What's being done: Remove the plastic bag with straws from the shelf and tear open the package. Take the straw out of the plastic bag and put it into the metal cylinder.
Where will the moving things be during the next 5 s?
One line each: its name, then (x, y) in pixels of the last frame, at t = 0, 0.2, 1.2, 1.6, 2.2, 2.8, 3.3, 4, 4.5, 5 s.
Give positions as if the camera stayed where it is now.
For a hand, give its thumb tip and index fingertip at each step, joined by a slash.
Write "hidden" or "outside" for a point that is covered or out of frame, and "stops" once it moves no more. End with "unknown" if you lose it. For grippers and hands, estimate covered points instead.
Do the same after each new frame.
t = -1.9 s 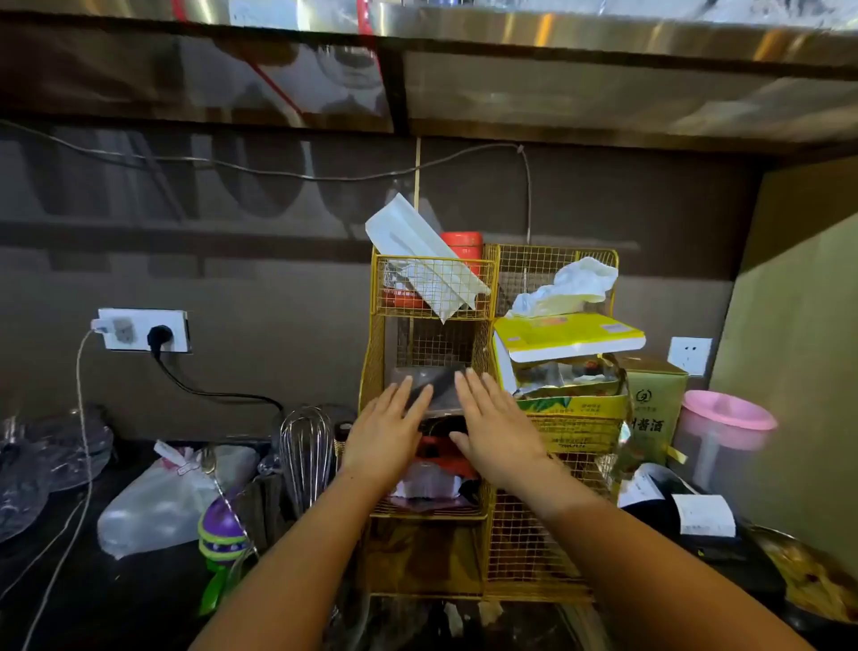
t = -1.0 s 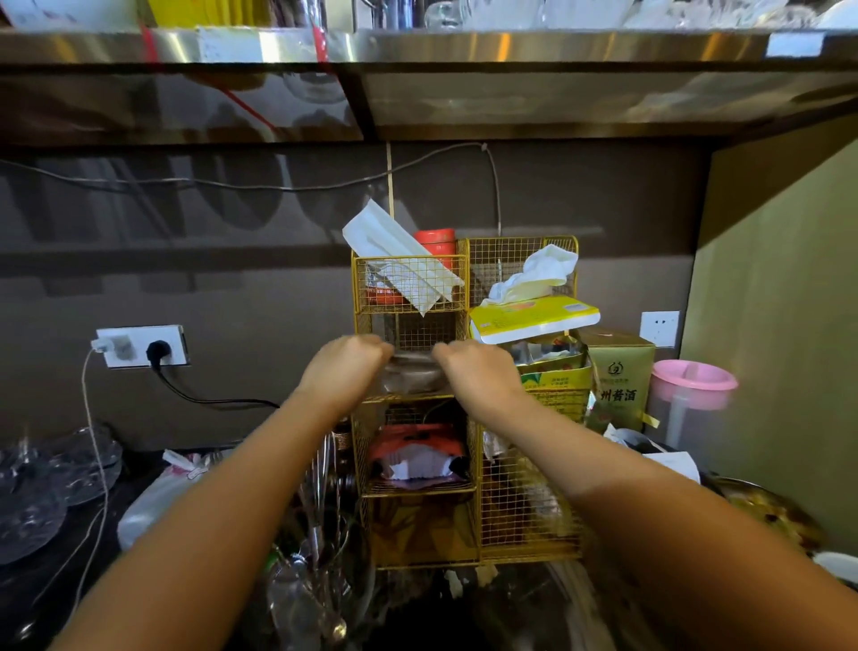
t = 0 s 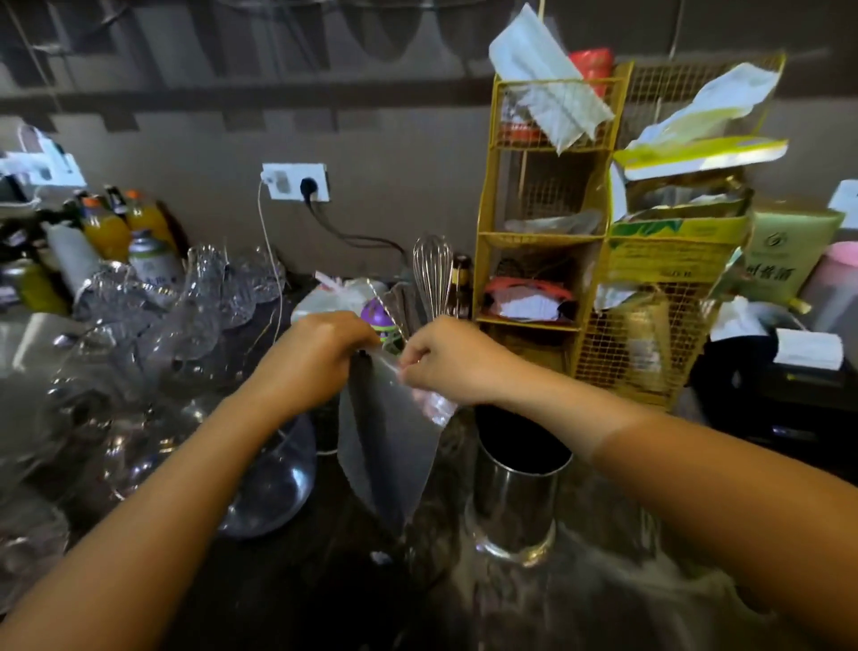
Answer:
clear plastic zip bag: (389, 436) (400, 507) (423, 561) (419, 556) (419, 535) (401, 510) (380, 449) (454, 375) (516, 336) (538, 293)
bundle of black straws: (379, 436) (387, 514) (417, 580) (418, 582) (413, 564) (391, 527) (392, 447) (452, 364) (504, 326) (521, 288)
left hand: (338, 353)/(371, 348) (360, 413)/(389, 413) (419, 468)/(426, 522) (407, 465)/(420, 517) (407, 462)/(389, 502) (321, 458)/(326, 457) (394, 360)/(418, 368) (397, 317)/(402, 308) (506, 326)/(510, 323) (516, 312)/(528, 282)
right hand: (404, 369)/(402, 389) (403, 440)/(417, 466) (394, 516)/(415, 530) (377, 513)/(404, 522) (387, 462)/(411, 493) (460, 473)/(483, 471) (461, 379)/(393, 437) (504, 347)/(452, 339) (526, 336)/(500, 316) (540, 322)/(536, 296)

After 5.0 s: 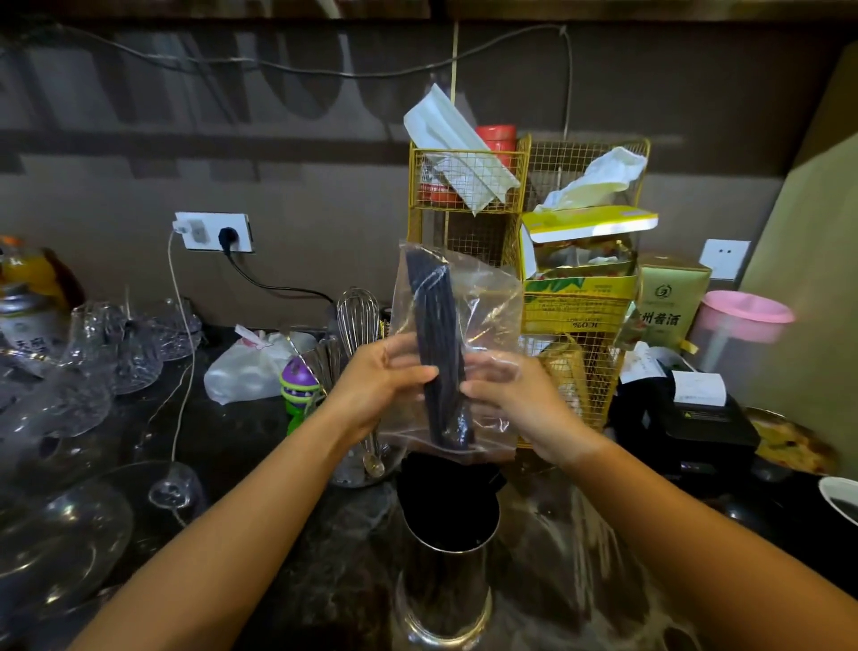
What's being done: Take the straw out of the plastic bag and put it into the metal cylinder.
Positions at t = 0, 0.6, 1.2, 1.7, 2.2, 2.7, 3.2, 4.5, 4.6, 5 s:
clear plastic zip bag: (453, 356) (458, 378) (474, 360) (488, 353) (436, 243) (170, 446) (278, 650) outside stops
bundle of black straws: (438, 349) (431, 416) (447, 499) stops
left hand: (434, 374)/(445, 344) (434, 392)/(443, 357) (433, 332)/(448, 322) (436, 329)/(449, 313) (372, 285)/(388, 286) (180, 415)/(202, 419) (258, 637)/(233, 593) (375, 450)/(382, 426) (364, 427)/(381, 410) (419, 440)/(419, 427)
right hand: (458, 385)/(451, 360) (466, 396)/(456, 385) (468, 379)/(469, 373) (487, 367)/(484, 364) (451, 276)/(448, 271) (310, 389)/(306, 424) (338, 596)/(346, 580) (419, 452)/(414, 441) (436, 430)/(431, 412) (408, 453)/(411, 432)

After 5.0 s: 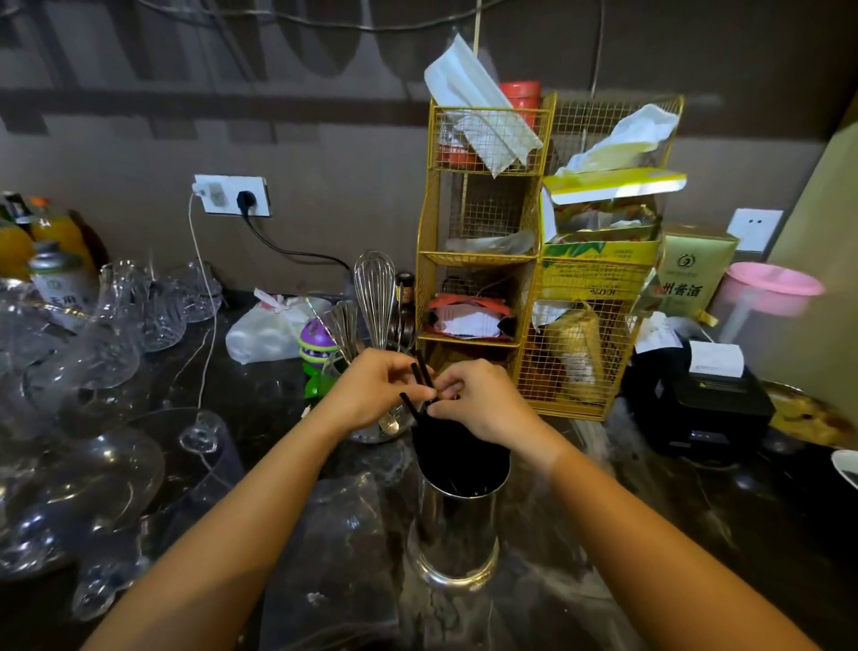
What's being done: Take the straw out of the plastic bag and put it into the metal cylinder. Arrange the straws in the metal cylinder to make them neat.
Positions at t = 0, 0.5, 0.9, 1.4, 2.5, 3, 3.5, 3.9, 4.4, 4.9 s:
small bunch of black straws: (422, 377) (437, 362) (470, 328) (502, 251) (464, 370) (459, 429) hidden hidden hidden hidden
single black straw: hidden hidden hidden hidden hidden hidden hidden hidden (440, 428) (445, 337)
left hand: (434, 393)/(435, 381) (448, 363)/(439, 362) (481, 290)/(475, 292) (456, 255)/(467, 260) (476, 365)/(472, 365) (466, 424)/(471, 414) (437, 402)/(450, 394) (437, 460)/(441, 434) (445, 418)/(447, 416) (414, 254)/(419, 256)
right hand: (423, 405)/(426, 386) (424, 376)/(427, 379) (458, 306)/(455, 312) (548, 246)/(551, 247) (456, 314)/(448, 289) (457, 408)/(452, 403) (462, 408)/(446, 386) (422, 466)/(425, 433) (430, 426)/(428, 421) (457, 376)/(458, 374)

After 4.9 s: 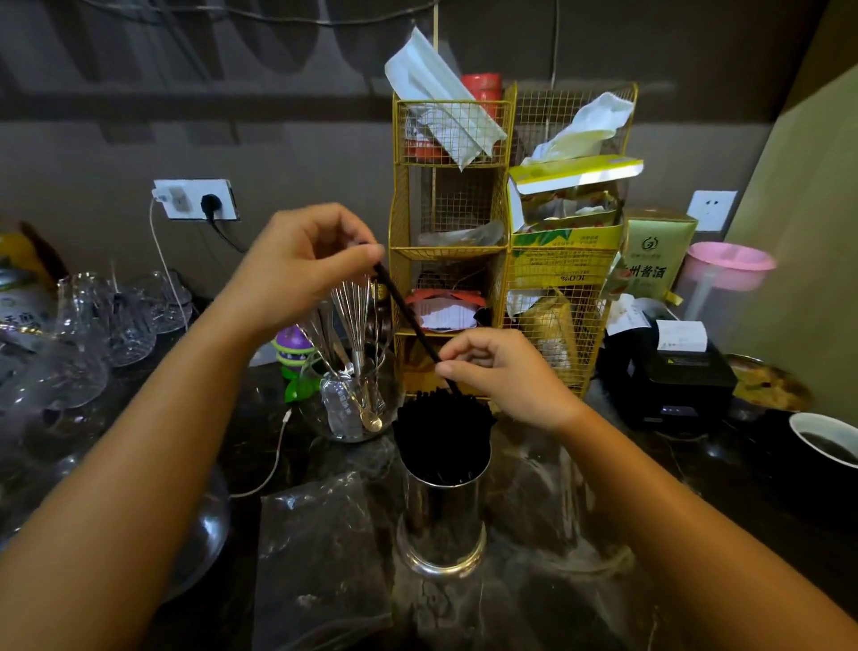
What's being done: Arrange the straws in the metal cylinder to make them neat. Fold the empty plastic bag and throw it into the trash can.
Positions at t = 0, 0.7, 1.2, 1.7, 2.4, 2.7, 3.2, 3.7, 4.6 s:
clear plastic zip bag: (322, 564) (322, 564) (322, 564) (322, 564) (322, 564) (322, 564) (322, 564) (309, 556) (304, 595)
single black straw: (417, 329) (478, 300) (471, 354) (452, 414) hidden hidden hidden hidden hidden
left hand: (381, 249)/(386, 250) (403, 377)/(411, 362) (473, 386)/(477, 381) (465, 414)/(463, 408) (445, 398)/(450, 366) (377, 413)/(370, 349) (249, 619)/(267, 540) (284, 637)/(300, 587) (266, 601)/(238, 577)
right hand: (432, 367)/(433, 365) (512, 255)/(525, 229) (467, 297)/(462, 282) (451, 402)/(450, 400) (446, 398)/(443, 363) (367, 423)/(375, 346) (362, 587)/(344, 513) (373, 605)/(354, 559) (353, 557)/(360, 534)

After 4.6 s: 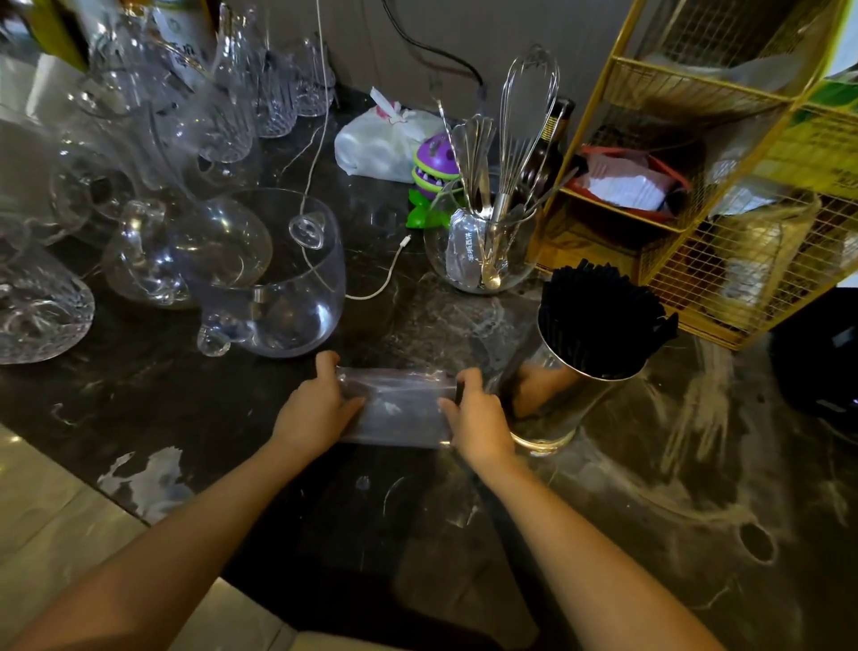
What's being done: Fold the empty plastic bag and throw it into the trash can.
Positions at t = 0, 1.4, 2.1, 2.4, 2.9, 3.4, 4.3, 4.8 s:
clear plastic zip bag: (397, 407) (405, 387) (398, 393) (416, 407) (613, 541) outside outside outside
left hand: (358, 395)/(339, 366) (367, 386)/(370, 383) (374, 395)/(388, 371) (378, 394)/(388, 392) (461, 438)/(478, 434) outside outside outside
right hand: (442, 394)/(453, 378) (420, 386)/(422, 399) (415, 402)/(426, 392) (418, 406)/(423, 410) (515, 438)/(525, 435) outside outside outside

